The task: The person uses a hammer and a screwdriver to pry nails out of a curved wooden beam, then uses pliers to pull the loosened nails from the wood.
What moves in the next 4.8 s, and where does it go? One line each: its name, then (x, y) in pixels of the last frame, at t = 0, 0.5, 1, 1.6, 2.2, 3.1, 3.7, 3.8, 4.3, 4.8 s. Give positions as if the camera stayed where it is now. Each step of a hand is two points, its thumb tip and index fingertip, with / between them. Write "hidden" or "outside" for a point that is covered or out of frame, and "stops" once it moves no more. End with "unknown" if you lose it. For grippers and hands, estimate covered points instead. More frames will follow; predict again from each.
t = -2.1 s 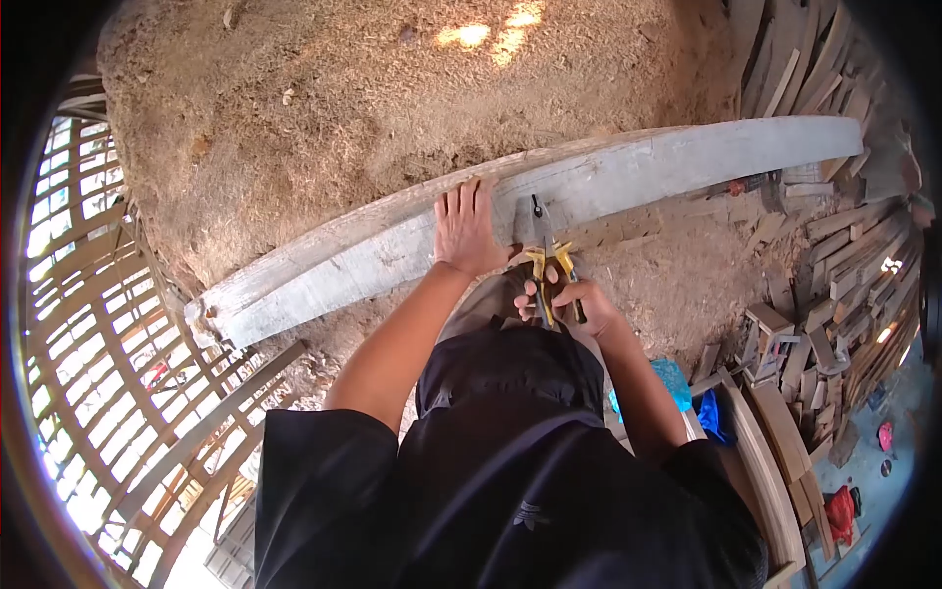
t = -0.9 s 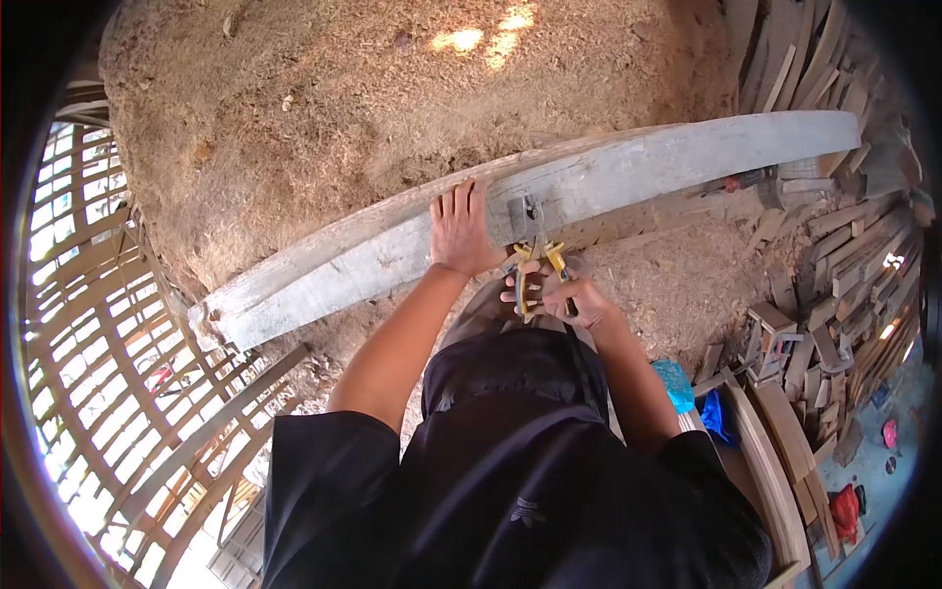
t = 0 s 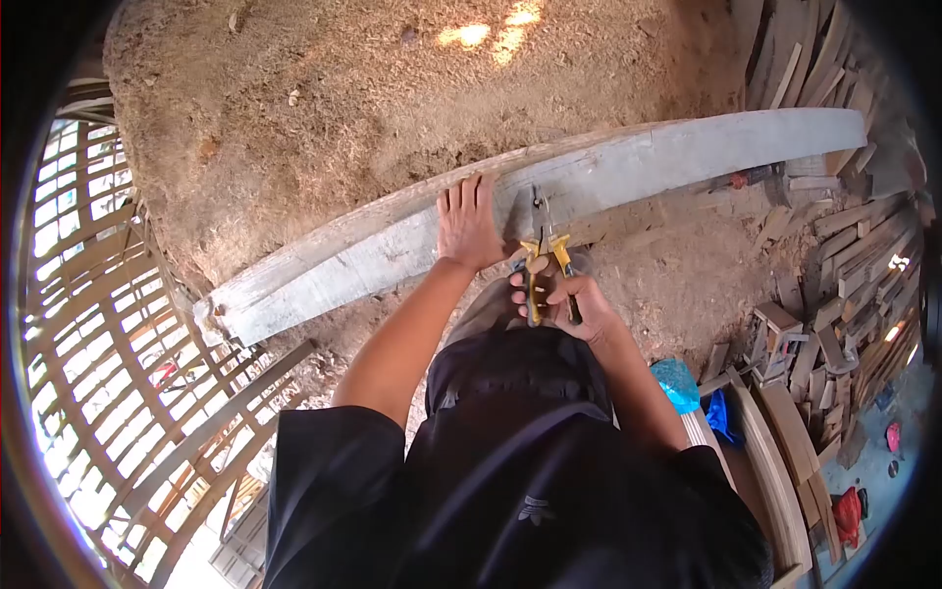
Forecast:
yellow-handled pliers: (546, 253) (545, 247) (573, 238) (584, 262) (602, 274) (600, 275) (694, 306) (693, 307) (668, 298) (668, 306)
dark metal nail: (536, 194) (538, 193) (555, 189) (552, 216) (467, 267) (428, 302) (410, 319) (413, 325) (407, 324) (458, 266)
left hand: (517, 240)/(489, 171) (514, 235)/(491, 173) (516, 230)/(485, 171) (529, 233)/(535, 229) (484, 261)/(497, 269) (363, 317)/(372, 302) (417, 310)/(419, 308) (431, 318)/(429, 320) (426, 317)/(415, 315) (478, 281)/(459, 263)
right hand: (554, 298)/(537, 271) (551, 291)/(541, 275) (573, 305)/(559, 293) (599, 316)/(580, 273) (596, 348)/(579, 283) (605, 352)/(573, 279) (675, 345)/(669, 306) (674, 344)/(670, 307) (648, 331)/(645, 310) (649, 337)/(647, 321)

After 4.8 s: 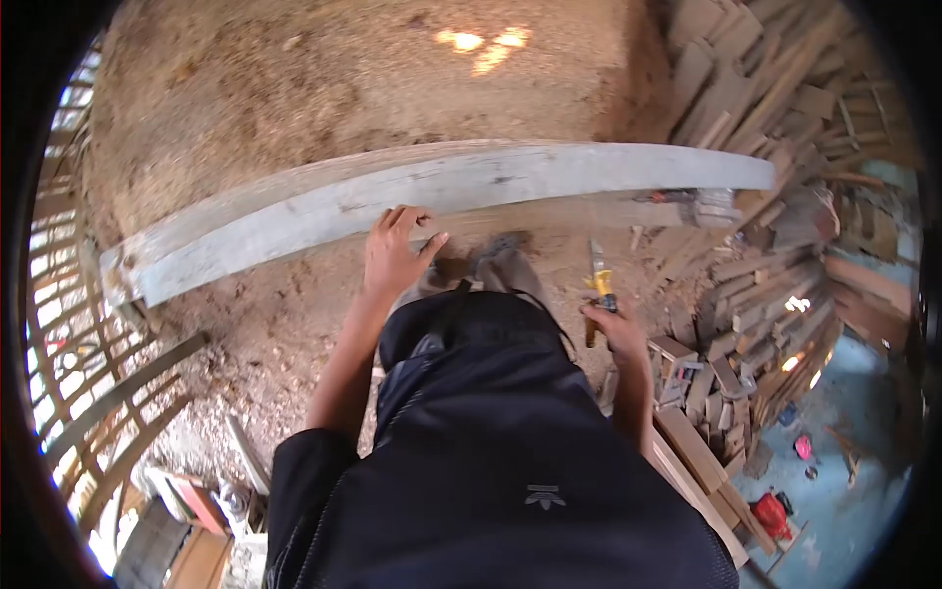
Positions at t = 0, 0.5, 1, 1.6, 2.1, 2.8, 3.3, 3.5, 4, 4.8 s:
yellow-handled pliers: (601, 284) (662, 266) (729, 212) (719, 202) stops
black and orange screwdriver: (651, 197) (651, 197) (651, 197) (659, 209) (622, 224) (456, 228) (453, 209) (455, 209) (454, 200) (468, 180)
wooden-handled claw hammer: (684, 206) (684, 206) (684, 206) (684, 206) (684, 206) (618, 249) (587, 255) (586, 255) (576, 255) (520, 241)
left hand: (440, 235)/(424, 216) (612, 247)/(598, 228) (676, 225)/(684, 211) (661, 215)/(678, 199) (641, 239)/(638, 216) (451, 213)/(433, 224) (423, 205)/(423, 197) (422, 203)/(422, 197) (422, 198)/(418, 194) (439, 202)/(433, 192)
right hand: (586, 308)/(582, 296) (658, 286)/(662, 283) (741, 229)/(741, 218) (721, 224)/(722, 209) (706, 226)/(706, 211) (618, 277)/(631, 257) (597, 283)/(608, 264) (594, 284)/(607, 266) (586, 283)/(598, 263) (534, 253)/(544, 231)

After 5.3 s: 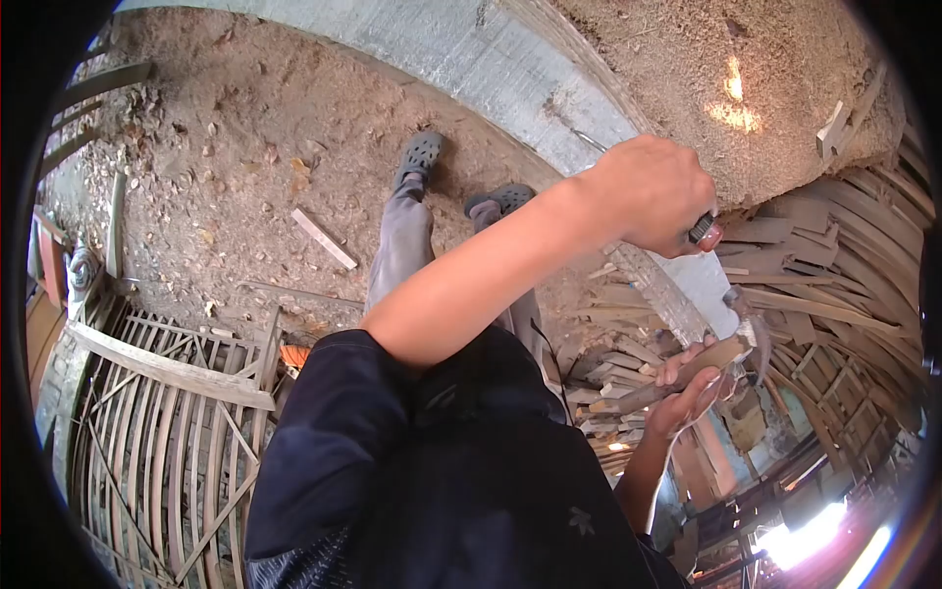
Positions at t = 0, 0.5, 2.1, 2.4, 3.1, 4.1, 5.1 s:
black and orange screwdriver: (689, 221) (691, 195) (420, 82) (421, 84) (416, 82) (692, 265) (684, 224)
wooden-handled claw hammer: (718, 356) (742, 295) (616, 174) (605, 169) (700, 185) (738, 309) (742, 308)
left hand: (687, 234)/(679, 217) (701, 223)/(702, 198) (470, 77)/(414, 19) (469, 78)/(416, 21) (469, 79)/(416, 23) (691, 259)/(690, 249) (694, 221)/(680, 216)
right hand: (720, 370)/(711, 336) (758, 370)/(760, 336) (607, 205)/(621, 179) (605, 243)/(623, 222) (648, 219)/(661, 207) (718, 318)/(707, 303) (728, 318)/(711, 302)

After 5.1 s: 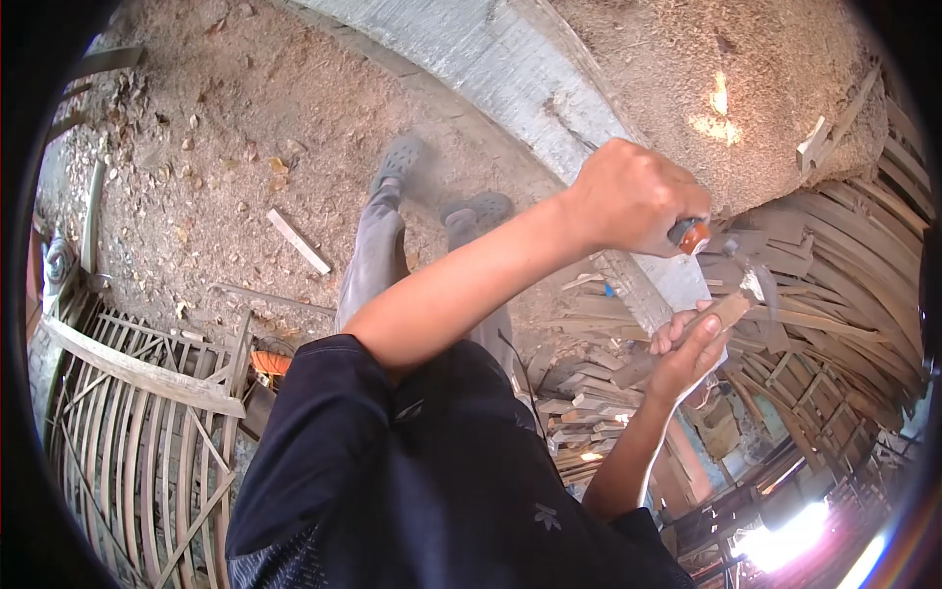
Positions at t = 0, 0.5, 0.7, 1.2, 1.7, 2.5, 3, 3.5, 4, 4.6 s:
black and orange screwdriver: (679, 225) (684, 201) (689, 188) (692, 193) (688, 203) (675, 226) (677, 223) (682, 196) (688, 235) (695, 209)
wooden-handled claw hammer: (732, 308) (817, 383) (805, 360) (806, 339) (848, 424) (814, 388) (811, 383) (744, 288) (830, 411) (815, 380)
left hand: (689, 222)/(675, 217) (697, 201)/(687, 195) (698, 189)/(682, 184) (696, 190)/(682, 186) (694, 202)/(681, 197) (673, 225)/(665, 216) (678, 224)/(670, 214) (683, 209)/(680, 201) (711, 232)/(694, 226) (690, 213)/(692, 195)
right hand: (718, 318)/(699, 304) (801, 408)/(786, 332) (774, 361)/(756, 316) (793, 354)/(763, 320) (843, 442)/(835, 381) (800, 401)/(787, 355) (799, 398)/(780, 351) (781, 359)/(767, 343) (816, 426)/(807, 359) (802, 397)/(782, 338)

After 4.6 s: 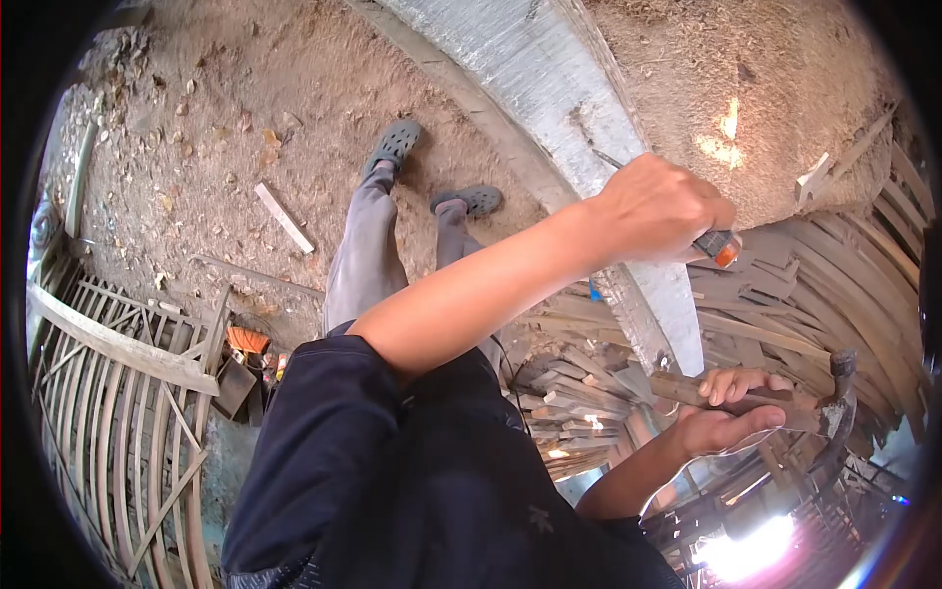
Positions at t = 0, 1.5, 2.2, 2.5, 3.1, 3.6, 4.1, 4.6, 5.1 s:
black and orange screwdriver: (705, 237) (706, 227) (712, 217) (721, 202) (721, 196) (696, 255) (701, 237) (715, 211) (711, 220)
wooden-handled claw hammer: (798, 411) (800, 398) (800, 393) (810, 372) (811, 340) (841, 407) (827, 381) (809, 366) (807, 384)
left hand: (699, 240)/(704, 225) (730, 237)/(687, 219) (716, 213)/(702, 209) (721, 200)/(702, 192) (724, 195)/(700, 190) (719, 259)/(689, 239) (712, 238)/(693, 221) (723, 212)/(697, 199) (726, 221)/(697, 207)
right hand: (785, 425)/(771, 368) (786, 407)/(773, 356) (788, 404)/(771, 351) (800, 392)/(780, 342) (793, 341)/(768, 326) (834, 421)/(820, 375) (823, 395)/(805, 357) (769, 366)/(758, 335) (802, 392)/(784, 344)

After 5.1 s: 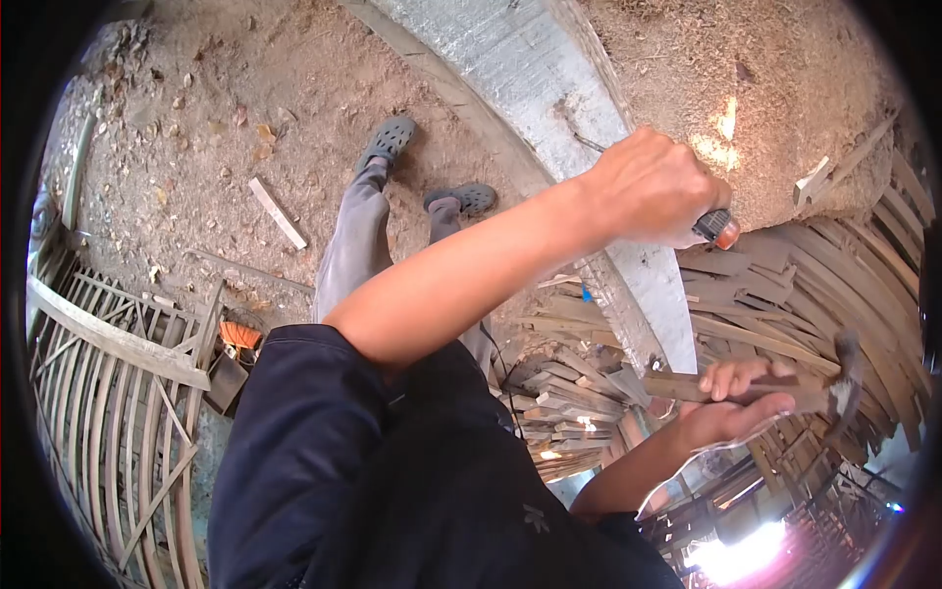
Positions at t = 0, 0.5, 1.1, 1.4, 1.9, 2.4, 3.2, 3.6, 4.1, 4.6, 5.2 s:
black and orange screwdriver: (704, 219) (700, 221) (670, 250) (681, 267) (673, 250) (698, 205) (713, 200) (707, 193) (716, 177) (696, 230) (695, 232)
wooden-handled claw hammer: (802, 395) (741, 336) (792, 414) (777, 405) (776, 391) (796, 395) (803, 390) (810, 369) (880, 408) (859, 436) (845, 415)
left hand: (720, 221)/(689, 205) (718, 226)/(684, 209) (675, 255)/(660, 238) (683, 253)/(681, 248) (670, 238)/(666, 230) (717, 214)/(690, 204) (716, 195)/(701, 190) (722, 187)/(698, 184) (720, 176)/(704, 171) (710, 236)/(683, 223) (693, 229)/(689, 221)
right hand: (797, 404)/(779, 352) (759, 372)/(737, 331) (779, 424)/(771, 387) (770, 419)/(755, 383) (770, 402)/(753, 368) (788, 407)/(769, 367) (792, 405)/(773, 363) (800, 396)/(786, 336) (854, 378)/(833, 339) (854, 448)/(849, 394) (839, 428)/(833, 378)

